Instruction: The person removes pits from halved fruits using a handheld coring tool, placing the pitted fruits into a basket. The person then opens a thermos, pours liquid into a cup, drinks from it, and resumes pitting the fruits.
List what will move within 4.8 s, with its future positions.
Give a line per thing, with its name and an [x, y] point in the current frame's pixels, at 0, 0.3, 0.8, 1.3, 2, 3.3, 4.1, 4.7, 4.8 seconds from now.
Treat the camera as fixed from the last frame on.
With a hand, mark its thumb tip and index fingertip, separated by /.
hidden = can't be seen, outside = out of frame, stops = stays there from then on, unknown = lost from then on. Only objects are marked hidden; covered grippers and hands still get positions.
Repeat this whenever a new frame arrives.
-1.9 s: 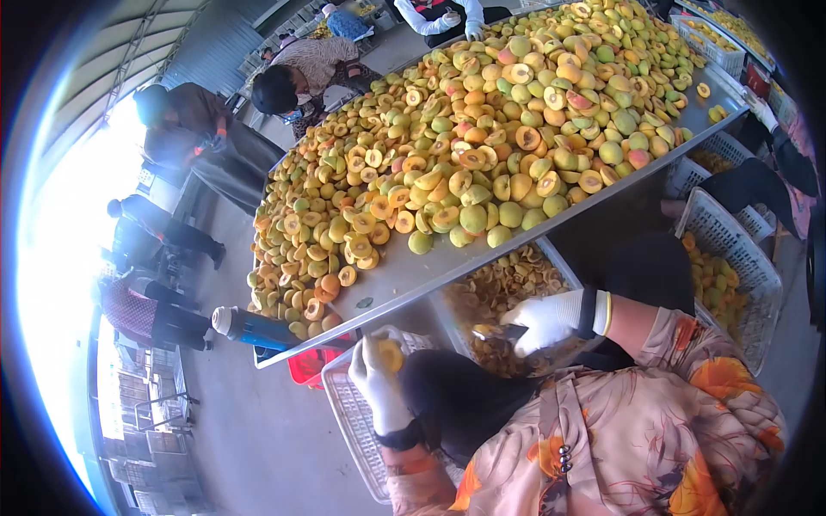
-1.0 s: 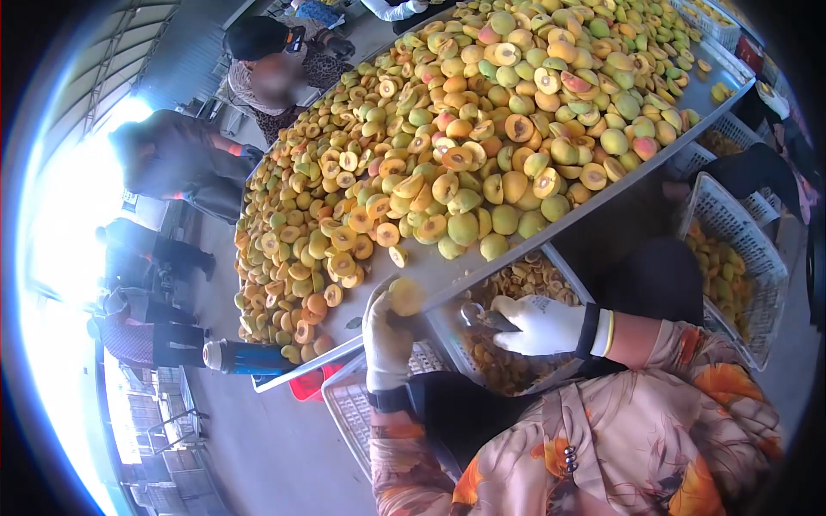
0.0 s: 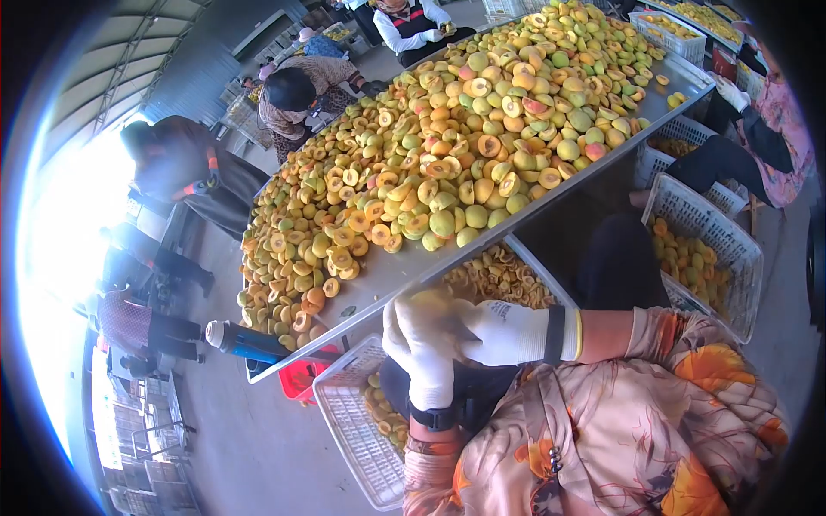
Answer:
metal coring tool with dark handle: [465, 330] [468, 322] [472, 322] [470, 303] [449, 253] [458, 311] [435, 306] [431, 316] [422, 313]
yellow-green peach half: [431, 307] [435, 302] [439, 289] [437, 302] [432, 284] [429, 288] [393, 291] [385, 297] [386, 298]
left hand: [397, 301]/[419, 286] [398, 294]/[425, 286] [413, 284]/[433, 282] [426, 287]/[441, 283] [443, 296]/[442, 282] [407, 284]/[425, 276] [376, 288]/[398, 279] [372, 290]/[391, 284] [375, 290]/[394, 285]
right hand: [455, 337]/[450, 325] [467, 329]/[462, 313] [463, 329]/[459, 317] [477, 314]/[473, 299] [447, 282]/[450, 270] [458, 310]/[463, 308] [425, 304]/[439, 309] [427, 327]/[424, 317] [420, 328]/[419, 321]

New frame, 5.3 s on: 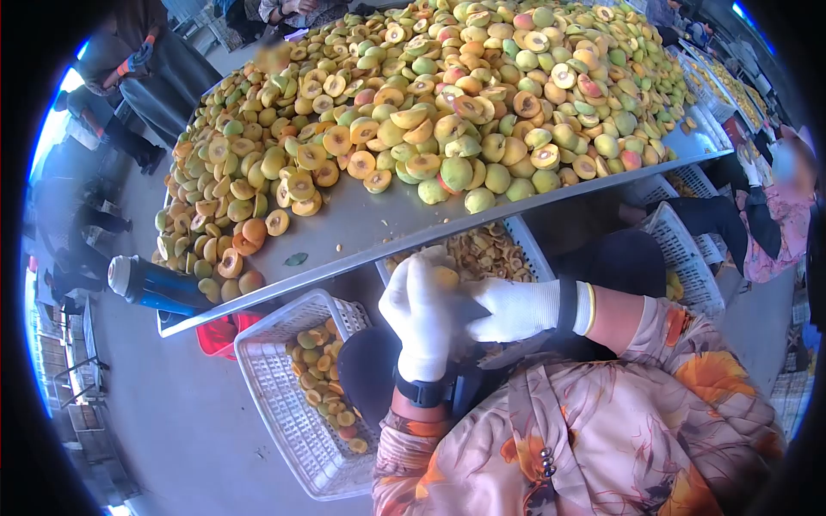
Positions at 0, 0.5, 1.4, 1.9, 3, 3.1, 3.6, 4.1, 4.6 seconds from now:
metal coring tool with dark handle: [470, 310] [534, 307] [546, 345] [500, 284] [506, 284] [505, 284] [530, 340] [513, 351] [527, 322]
yellow-green peach half: [441, 277] [522, 267] [454, 334] hidden hidden hidden hidden hidden hidden
yellow peach half: [377, 181] [377, 181] [377, 181] [377, 181] [423, 247] [440, 270] [477, 320] [520, 331] [526, 299]
left hand: [415, 257]/[440, 256] [518, 244]/[519, 254] [412, 300]/[453, 291] [313, 284]/[292, 272] [403, 222]/[412, 209] [411, 240]/[426, 230] [432, 305]/[455, 286] [495, 321]/[503, 300] [507, 278]/[514, 265]
right hand: [461, 330]/[450, 319] [545, 343]/[524, 334] [579, 397]/[568, 387] [514, 294]/[513, 285] [518, 303]/[517, 282] [509, 303]/[512, 282] [529, 354]/[528, 335] [514, 371]/[510, 350] [542, 361]/[520, 352]

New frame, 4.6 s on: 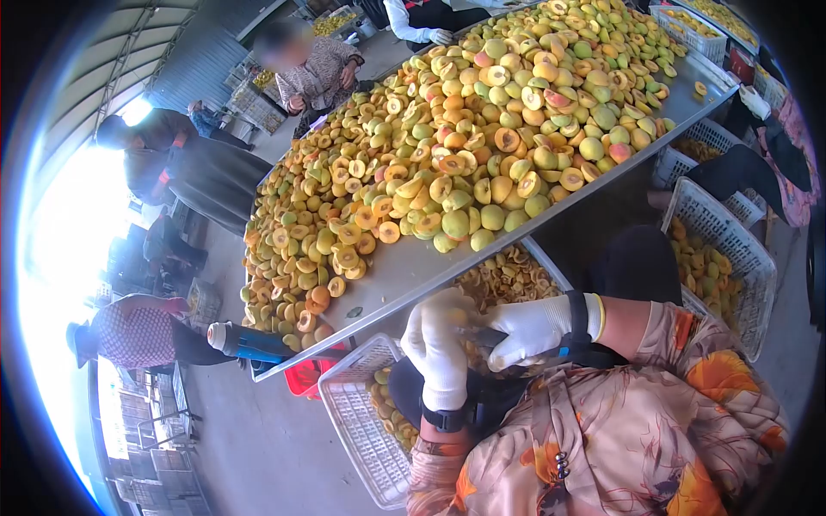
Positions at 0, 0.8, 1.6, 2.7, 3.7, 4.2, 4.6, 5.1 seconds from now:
metal coring tool with dark handle: [481, 335] [476, 341] [502, 336] [450, 333] [480, 334] [510, 327] [508, 328] [504, 322]
orange-yellow peach half: [388, 232] [388, 232] [385, 224] [414, 323] [450, 308] hidden hidden hidden
left hand: [430, 307]/[450, 296] [440, 304]/[453, 303] [394, 233]/[379, 225] [386, 314]/[409, 294] [426, 297]/[441, 285] [361, 343]/[364, 342] [360, 238]/[337, 220] [372, 226]/[358, 223]
right hand: [494, 364]/[483, 359] [496, 370]/[500, 369] [515, 346]/[514, 339] [451, 349]/[442, 318] [487, 368]/[481, 365] [519, 343]/[516, 334] [521, 337]/[519, 329] [517, 331]/[515, 321]

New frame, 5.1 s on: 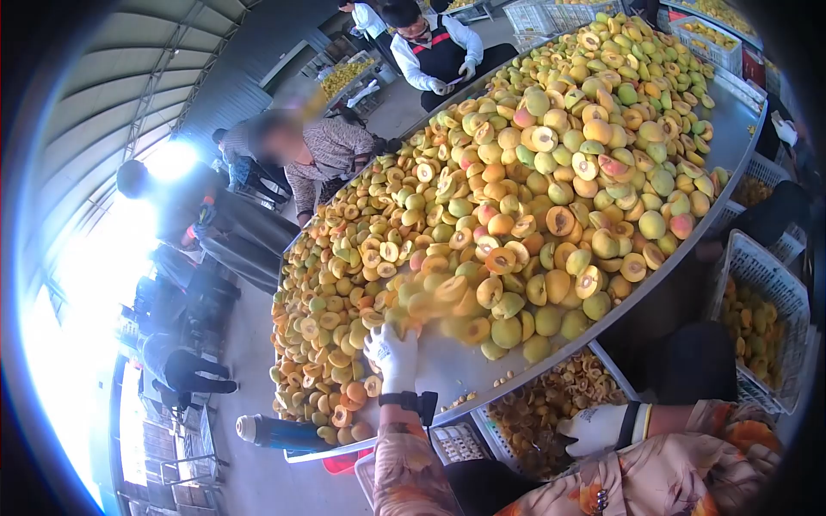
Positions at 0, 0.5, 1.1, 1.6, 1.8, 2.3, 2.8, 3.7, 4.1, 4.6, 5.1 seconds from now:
metal coring tool with dark handle: [558, 439] [516, 458] [515, 498] [535, 515] [544, 469] [556, 448] [544, 424] [529, 508] [541, 501] [548, 485] [550, 479]
orange-yellow peach half: [398, 322] [458, 441] [486, 496] [504, 474] [428, 478] hidden hidden hidden hidden hidden hidden
orange-yellow peach half: hidden hidden hidden hidden hidden hidden [424, 367] [503, 506] [513, 490] [520, 474] [525, 468]
left hand: [411, 331]/[395, 326] [446, 437]/[449, 410] [457, 501]/[472, 468] [460, 472]/[495, 441] [422, 468]/[421, 456] [418, 320]/[394, 295] [428, 362]/[421, 345] [470, 511]/[493, 480] [474, 494]/[500, 464] [472, 473]/[511, 442] [484, 467]/[518, 437]
right hand: [571, 450]/[569, 436] [520, 475]/[522, 451] [513, 513]/[502, 491] outside [566, 487]/[563, 473] [572, 457]/[570, 446] [550, 440]/[553, 424] outside/[515, 508] outside/[511, 504] [555, 513]/[530, 500] [561, 505]/[530, 490]

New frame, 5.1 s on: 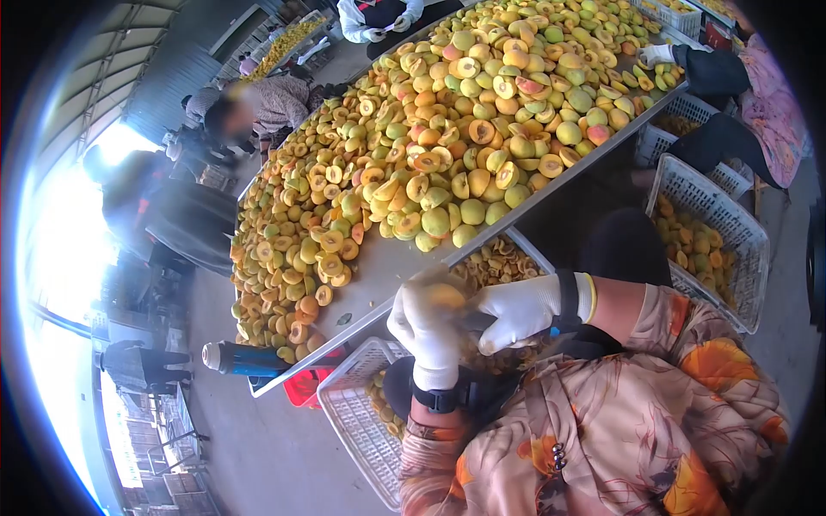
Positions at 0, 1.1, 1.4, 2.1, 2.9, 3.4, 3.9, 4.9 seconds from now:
metal coring tool with dark handle: [475, 320] [479, 330] [490, 322] [465, 292] [471, 349] [470, 339] stops
orange-yellow peach half: [444, 297] [363, 353] hidden hidden hidden hidden hidden hidden
yellow peach half: hidden hidden hidden [404, 276] [435, 335] [436, 322] [443, 317] [448, 314]
left hand: [402, 284]/[436, 272] [346, 336]/[357, 335] [375, 258]/[361, 258] [401, 270]/[403, 258] [407, 329]/[423, 312] [413, 309]/[427, 293] [416, 310]/[430, 287] [413, 298]/[445, 286]
right hand: [492, 348]/[460, 337] [501, 349]/[494, 339] [502, 335]/[497, 326] [475, 312]/[478, 296] [471, 362]/[470, 349] [468, 350]/[464, 345] [471, 357]/[458, 345] [475, 378]/[478, 373]

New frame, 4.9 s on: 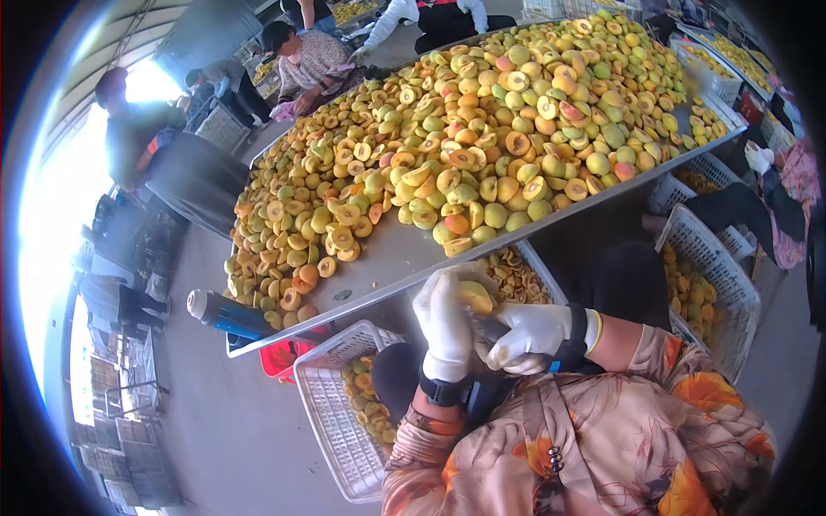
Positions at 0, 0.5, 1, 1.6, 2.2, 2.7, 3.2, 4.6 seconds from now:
metal coring tool with dark handle: [489, 329] [506, 334] [399, 248] hidden hidden hidden hidden hidden
blue thermos with white stopper: [231, 316] [231, 316] [231, 316] [228, 316] [224, 312] [218, 298] [229, 291] [299, 334]
dark thermos cup: [239, 341] [239, 341] [239, 341] [239, 341] [239, 341] [232, 332] [223, 337] outside
left hand: [447, 274]/[474, 271] [340, 359]/[344, 356] [274, 355]/[260, 352] [253, 320]/[250, 318] [234, 341]/[218, 350] [243, 332]/[211, 334] [231, 332]/[203, 340] outside
right hand: [491, 365]/[492, 362] [502, 345]/[511, 328] [399, 263]/[402, 244] [234, 315]/[237, 293] [212, 301]/[224, 302] [201, 302]/[212, 289] [213, 292]/[225, 279] [272, 328]/[287, 311]

